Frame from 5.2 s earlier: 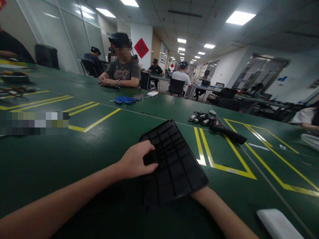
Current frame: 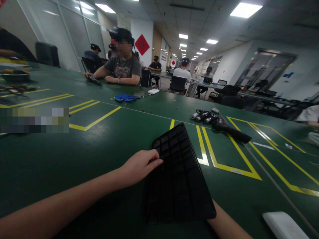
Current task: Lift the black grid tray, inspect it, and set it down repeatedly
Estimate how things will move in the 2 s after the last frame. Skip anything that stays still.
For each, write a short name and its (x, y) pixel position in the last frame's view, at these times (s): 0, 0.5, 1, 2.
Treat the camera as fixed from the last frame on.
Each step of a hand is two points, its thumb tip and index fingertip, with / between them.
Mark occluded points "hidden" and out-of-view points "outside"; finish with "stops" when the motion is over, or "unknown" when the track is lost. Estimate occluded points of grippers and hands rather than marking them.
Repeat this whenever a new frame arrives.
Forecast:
black grid tray: hidden hidden (170, 160) (117, 130)
left hand: (161, 162)/(157, 166) (158, 159)/(157, 157) (153, 158)/(152, 149) (156, 161)/(164, 153)

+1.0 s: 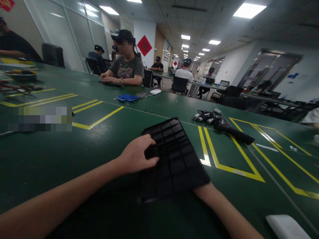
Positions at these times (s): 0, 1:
black grid tray: (172, 159) (120, 129)
left hand: (155, 157)/(154, 148) (159, 161)/(166, 152)
right hand: (187, 162)/(184, 147) (168, 181)/(166, 163)

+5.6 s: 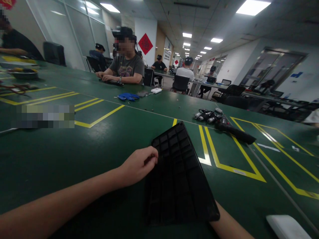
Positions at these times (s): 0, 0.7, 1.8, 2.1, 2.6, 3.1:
black grid tray: hidden (169, 164) (124, 130) stops
small metal screw: hidden hidden hidden (145, 150) (128, 136) (111, 123)
left hand: (155, 160)/(157, 161) (152, 161)/(152, 151) (155, 161)/(164, 151) (171, 225)/(185, 194) (142, 160)/(153, 156) (113, 119)/(115, 117)

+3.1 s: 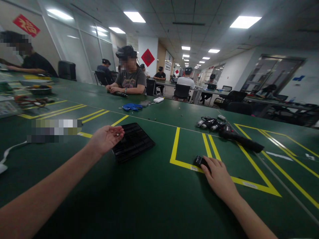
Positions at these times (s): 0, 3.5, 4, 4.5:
black grid tray: (132, 141) hidden hidden (162, 162)
black plastic stand bracket: (206, 165) hidden hidden (196, 169)
left hand: (119, 131)/(122, 129) (166, 175)/(163, 179) (166, 180)/(165, 170) (150, 160)/(147, 153)

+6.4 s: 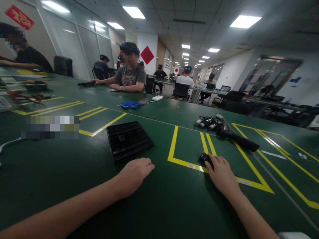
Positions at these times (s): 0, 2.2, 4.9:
black grid tray: (130, 140) hidden (171, 163)

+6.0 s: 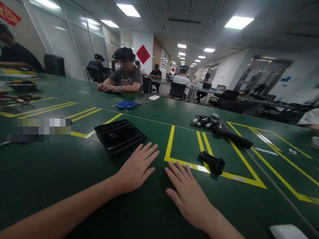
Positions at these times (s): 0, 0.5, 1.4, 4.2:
left hand: (153, 171)/(161, 156) (149, 178)/(161, 167) (120, 138)/(113, 138) (159, 173)/(160, 175)
right hand: (171, 187)/(168, 167) (204, 162)/(205, 153) (206, 161)/(210, 151) unknown

